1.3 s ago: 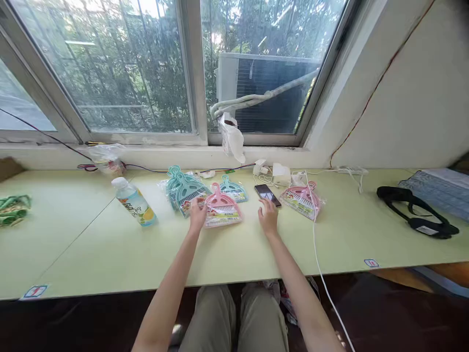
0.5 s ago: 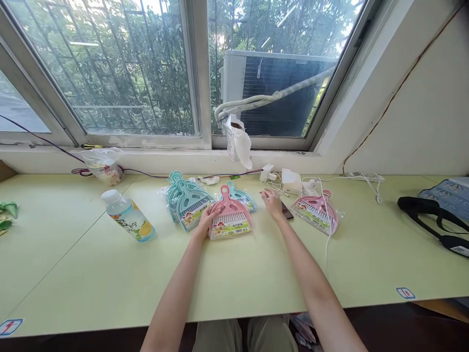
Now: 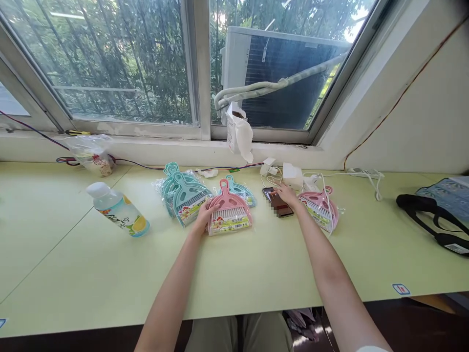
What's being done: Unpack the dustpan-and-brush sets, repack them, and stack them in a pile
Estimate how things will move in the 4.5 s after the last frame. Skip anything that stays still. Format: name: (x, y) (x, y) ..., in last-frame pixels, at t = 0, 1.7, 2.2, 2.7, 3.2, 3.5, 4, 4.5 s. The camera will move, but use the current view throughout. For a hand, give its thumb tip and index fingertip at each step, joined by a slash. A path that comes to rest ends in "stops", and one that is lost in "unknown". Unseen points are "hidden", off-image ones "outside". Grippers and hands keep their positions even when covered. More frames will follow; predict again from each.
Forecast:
colorful paper label: (230, 224) (231, 223) (231, 223) (231, 224) (228, 221) (226, 216) (229, 219) (231, 215)
left hand: (220, 205)/(219, 198) (222, 206)/(220, 199) (222, 206)/(220, 198) (222, 206)/(220, 199) (217, 203)/(215, 196) stops

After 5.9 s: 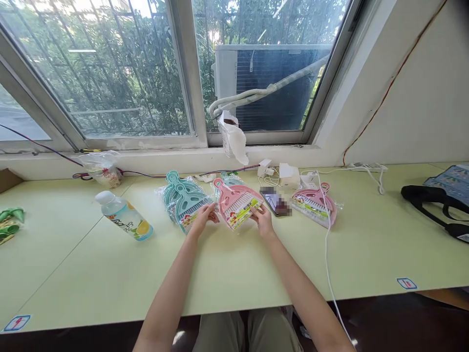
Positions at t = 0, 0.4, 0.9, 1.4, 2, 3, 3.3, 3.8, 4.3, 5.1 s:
pink dustpan: (236, 202) (239, 200) (240, 201) (244, 198) (246, 195) (228, 216) (236, 208) (238, 207) (235, 205) (241, 211)
pink brush with white bristles: (235, 201) (240, 198) (241, 200) (245, 197) (247, 194) (227, 215) (236, 207) (237, 206) (236, 204) (245, 210)
colorful paper label: (244, 212) (244, 209) (245, 209) (247, 207) (248, 207) (239, 224) (243, 216) (244, 215) (244, 215) hidden
clear plastic packaging bag: (236, 202) (240, 200) (241, 201) (243, 198) (244, 195) (190, 191) (183, 192) (189, 191) stops
left hand: (213, 203)/(218, 203) (214, 205)/(221, 208) (230, 224)/(231, 230) (231, 224)/(234, 226) (234, 221)/(235, 225) (186, 199)/(186, 202) (177, 200)/(179, 201) (191, 204)/(185, 201) unknown
right hand: (251, 207)/(252, 202) (252, 207)/(254, 201) (253, 207)/(256, 201) (255, 207)/(260, 201) (256, 207)/(262, 200) (244, 214)/(244, 208) (250, 210)/(251, 204) (251, 209)/(254, 204) (250, 210)/(250, 205) (242, 214)/(244, 208)

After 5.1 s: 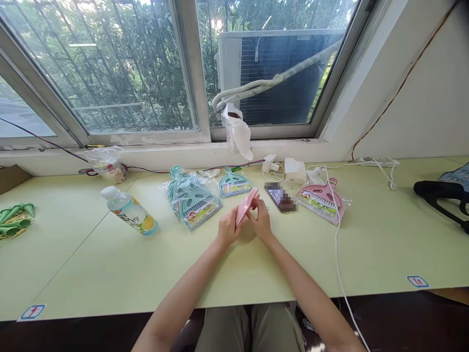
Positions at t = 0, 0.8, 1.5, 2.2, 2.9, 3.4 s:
pink dustpan: (245, 206) (250, 209) (235, 204) (240, 230) stops
pink brush with white bristles: (249, 205) (255, 214) (297, 240) (301, 247) stops
left hand: (242, 217)/(240, 206) (244, 216)/(246, 206) (214, 200)/(220, 204) (225, 208)/(228, 213) stops
right hand: (247, 209)/(249, 203) (255, 210)/(260, 208) (282, 223)/(288, 230) (283, 205)/(287, 196) (270, 197)/(283, 183) (272, 197)/(284, 189)

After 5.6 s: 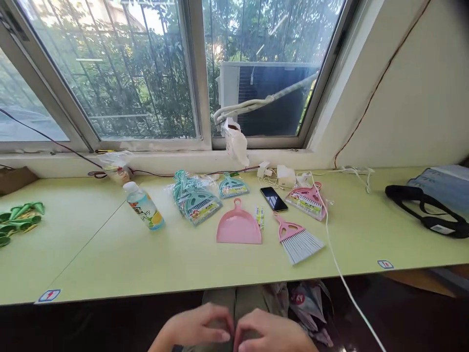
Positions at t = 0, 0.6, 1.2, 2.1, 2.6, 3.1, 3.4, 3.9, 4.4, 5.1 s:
pink dustpan: (239, 226) (238, 221) (233, 211) (235, 215) (236, 217) (241, 223) (239, 225) stops
pink brush with white bristles: (294, 237) (294, 237) (294, 237) (284, 233) (227, 210) (237, 213) stops
left hand: outside (230, 208)/(229, 210) (224, 201)/(224, 199) (227, 202)/(231, 203) (227, 201)/(232, 206) (234, 209)/(235, 209) (234, 210)/(235, 211) stops
right hand: outside (258, 208)/(257, 202) (261, 205)/(260, 204) (291, 226)/(290, 226) (238, 204)/(237, 201) (241, 208)/(240, 205) (238, 209)/(237, 210) (238, 213)/(239, 214) (238, 208)/(238, 210) (240, 204)/(239, 207)

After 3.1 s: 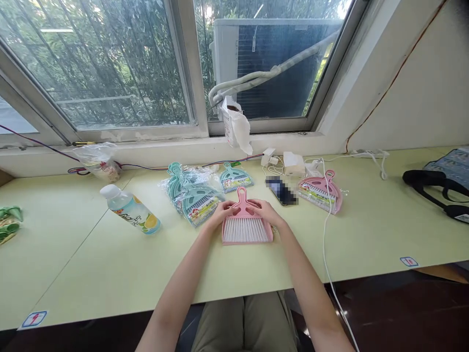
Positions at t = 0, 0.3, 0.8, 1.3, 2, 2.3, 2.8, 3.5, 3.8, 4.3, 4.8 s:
pink dustpan: (246, 222) (245, 225) (244, 229) (244, 230) (243, 227) (243, 215) (234, 199) (240, 200) (239, 199) (234, 194) (242, 193)
pink brush with white bristles: (244, 218) (244, 221) (243, 224) (243, 225) (243, 223) (243, 213) (234, 197) (239, 198) (238, 197) (233, 193) (241, 191)
colorful paper label: hidden hidden hidden hidden hidden hidden (263, 227) (244, 210) (244, 210) (244, 200) (250, 198)
left hand: (238, 209)/(240, 207) (239, 210)/(240, 210) (240, 214)/(239, 212) (240, 213)/(240, 211) (240, 214)/(242, 211) (235, 213)/(237, 206) (227, 198)/(226, 193) (237, 208)/(233, 194) (237, 209)/(231, 193) (235, 204)/(224, 190) unknown
right hand: (247, 206)/(245, 201) (243, 208)/(242, 208) (243, 212)/(244, 212) (243, 207)/(242, 207) (245, 202)/(244, 204) (257, 204)/(253, 200) (259, 211)/(260, 208) (254, 196)/(257, 198) (255, 194)/(261, 189) (245, 201)/(248, 198) (250, 198)/(253, 197)

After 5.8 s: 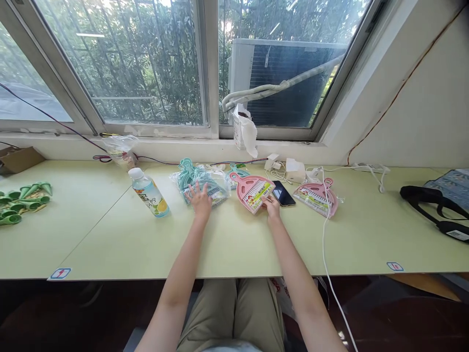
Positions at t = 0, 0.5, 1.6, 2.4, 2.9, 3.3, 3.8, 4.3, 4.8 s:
pink dustpan: (254, 192) (242, 202) (244, 190) (246, 190) (246, 191) (250, 193) (244, 188) (248, 186) (244, 188)
pink brush with white bristles: (253, 191) (240, 201) (244, 190) (245, 189) (245, 190) (249, 193) (243, 187) (248, 185) (243, 188)
colorful paper label: (259, 197) (252, 203) (251, 197) (252, 197) (251, 199) (253, 203) (249, 196) (253, 195) (249, 197)
clear plastic packaging bag: (204, 183) (204, 185) (237, 175) (241, 181) (242, 184) (248, 190) (243, 185) (248, 185) (244, 190)
left hand: (212, 194)/(210, 184) (208, 193)/(208, 192) (212, 186)/(206, 182) (238, 197)/(232, 191) (242, 203)/(231, 189) (245, 207)/(236, 188) (239, 202)/(228, 186) (246, 204)/(234, 190) (240, 200)/(233, 191)
right hand: (261, 196)/(263, 195) (255, 203)/(255, 200) (253, 197)/(255, 197) (253, 197)/(256, 197) (256, 196)/(257, 195) (265, 194)/(262, 196) (255, 195)/(254, 192) (256, 196)/(259, 192) (252, 197)/(254, 194)

